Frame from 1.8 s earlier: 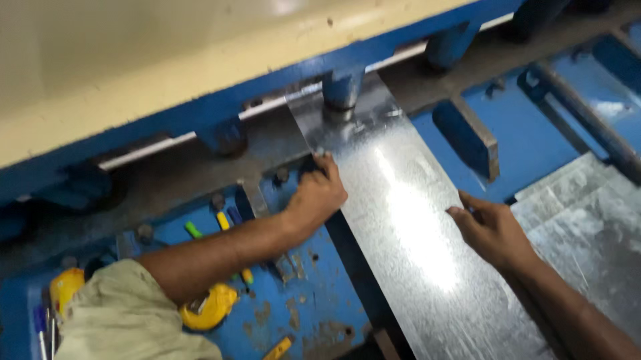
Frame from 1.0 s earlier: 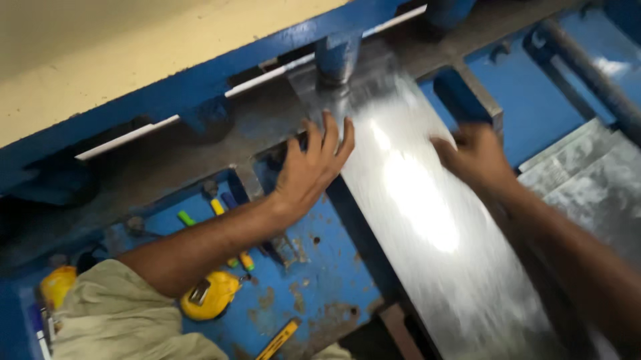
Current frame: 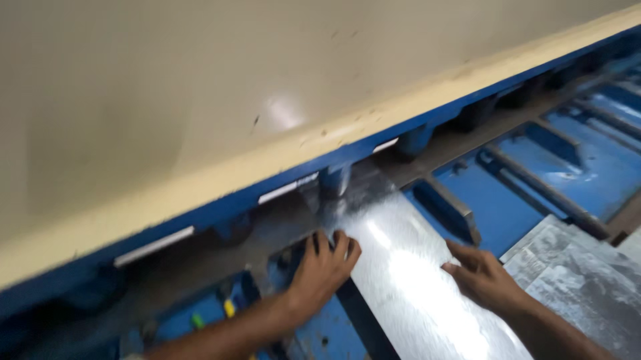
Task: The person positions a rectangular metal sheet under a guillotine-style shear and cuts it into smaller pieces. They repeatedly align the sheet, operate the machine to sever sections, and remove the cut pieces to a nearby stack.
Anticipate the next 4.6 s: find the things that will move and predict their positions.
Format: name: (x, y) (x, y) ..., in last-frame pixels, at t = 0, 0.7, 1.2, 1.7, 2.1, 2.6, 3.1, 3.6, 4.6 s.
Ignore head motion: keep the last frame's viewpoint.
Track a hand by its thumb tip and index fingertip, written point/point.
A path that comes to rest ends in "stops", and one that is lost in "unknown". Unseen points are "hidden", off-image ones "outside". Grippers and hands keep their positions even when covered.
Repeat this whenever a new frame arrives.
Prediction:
long galvanized metal sheet with cut marks: (416, 275) (422, 295) (419, 295) (419, 295) (420, 298) (422, 302) (419, 301) stops
left hand: (338, 260)/(345, 240) (332, 251)/(331, 247) (329, 250)/(328, 243) (325, 250)/(327, 242) (325, 250)/(328, 242) (326, 248)/(326, 244) (323, 248)/(324, 245) (324, 247)/(324, 245) (325, 255)/(320, 247)
right hand: (444, 261)/(450, 244) (476, 303)/(473, 285) (471, 303)/(465, 284) (470, 303)/(464, 284) (468, 302)/(462, 283) (464, 302)/(459, 281) stops

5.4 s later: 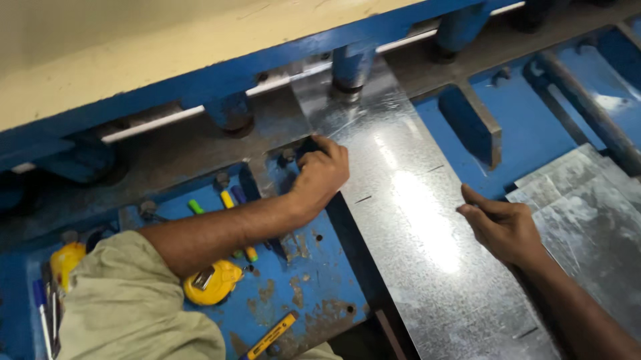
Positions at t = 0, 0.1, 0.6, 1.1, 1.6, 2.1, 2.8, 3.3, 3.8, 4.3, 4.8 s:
long galvanized metal sheet with cut marks: (419, 212) (417, 214) (422, 217) (432, 224) (431, 251) (441, 267) (446, 273) (442, 254) (448, 234) (415, 197) (424, 212)
left hand: (326, 154)/(321, 144) (326, 153)/(320, 146) (326, 158)/(327, 140) (342, 168)/(344, 155) (343, 162)/(341, 152) (344, 157)/(339, 150) (338, 157)/(337, 149) (339, 157)/(337, 147) (335, 159)/(332, 146) stops
right hand: (464, 211)/(462, 192) (463, 211)/(462, 192) (453, 196)/(468, 164) (469, 149)/(484, 113) (583, 328)/(594, 298) (555, 322)/(561, 295) (534, 276)/(549, 237) (477, 227)/(478, 203) (474, 230)/(473, 201) (479, 235)/(478, 216) (488, 232)/(487, 213)

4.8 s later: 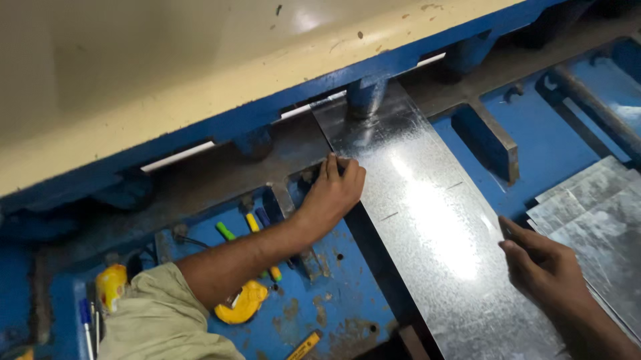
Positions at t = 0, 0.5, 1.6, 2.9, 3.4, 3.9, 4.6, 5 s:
long galvanized metal sheet with cut marks: (438, 225) (436, 228) (427, 221) (442, 236) (439, 238) (441, 241) (446, 253) (457, 247)
left hand: (347, 177)/(343, 168) (346, 176)/(342, 171) (343, 176)/(341, 170) (344, 179)/(342, 172) (344, 179)/(341, 173) (346, 179)/(343, 174) (343, 178)/(341, 171) (350, 183)/(358, 165)
right hand: (505, 244)/(504, 225) (504, 247)/(499, 226) (495, 249)/(490, 229) (496, 223)/(501, 195) (471, 207)/(474, 172) (469, 207)/(467, 176) (462, 214)/(463, 223) (442, 168)/(449, 183)

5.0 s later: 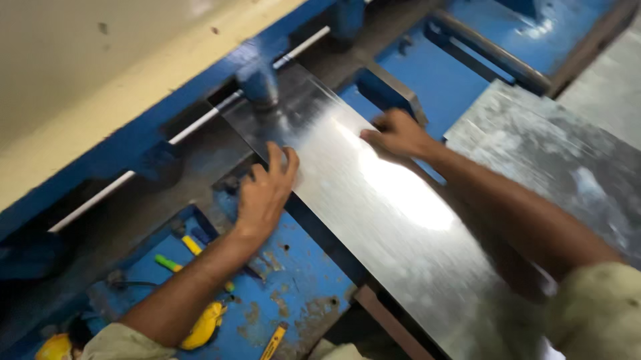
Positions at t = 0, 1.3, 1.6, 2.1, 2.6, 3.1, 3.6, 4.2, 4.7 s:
long galvanized metal sheet with cut marks: (396, 205) hidden (406, 226) (378, 209) (376, 207) (375, 183) (371, 185) (372, 187) (374, 189)
right hand: (367, 135)/(378, 148) outside (556, 248)/(576, 206) (445, 203)/(447, 167) (414, 165)/(411, 145) (405, 161)/(403, 134) (410, 171)/(409, 144) (412, 181)/(407, 146) (413, 182)/(406, 151)

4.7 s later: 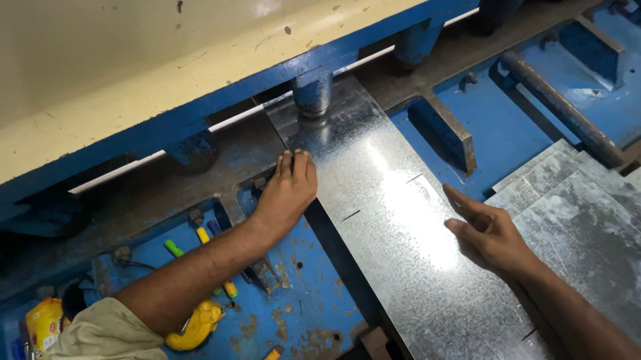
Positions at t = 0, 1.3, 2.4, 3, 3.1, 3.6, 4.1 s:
long galvanized metal sheet with cut marks: (406, 225) (402, 223) (396, 214) stops

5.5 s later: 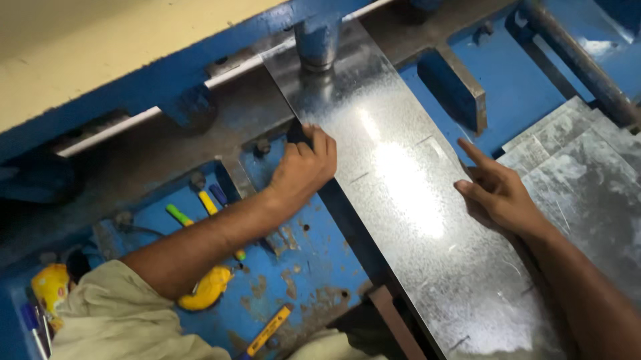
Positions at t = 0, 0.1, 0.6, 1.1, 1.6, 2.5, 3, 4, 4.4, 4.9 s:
long galvanized metal sheet with cut marks: (411, 195) (412, 196) (415, 195) (406, 180) (409, 187) (407, 189) (410, 191) (406, 191) stops
left hand: (308, 147)/(311, 135) (308, 143)/(311, 133) (322, 151)/(336, 132) (323, 156)/(326, 146) (312, 150)/(314, 138) (313, 139)/(310, 134) (312, 139)/(310, 134) (308, 143)/(308, 135) (309, 141)/(306, 133) (311, 150)/(308, 142)
right hand: (460, 186)/(458, 146) (459, 186)/(465, 138) (404, 96)/(426, 48) (454, 182)/(456, 145) (464, 184)/(459, 164) (463, 192)/(458, 165) stops

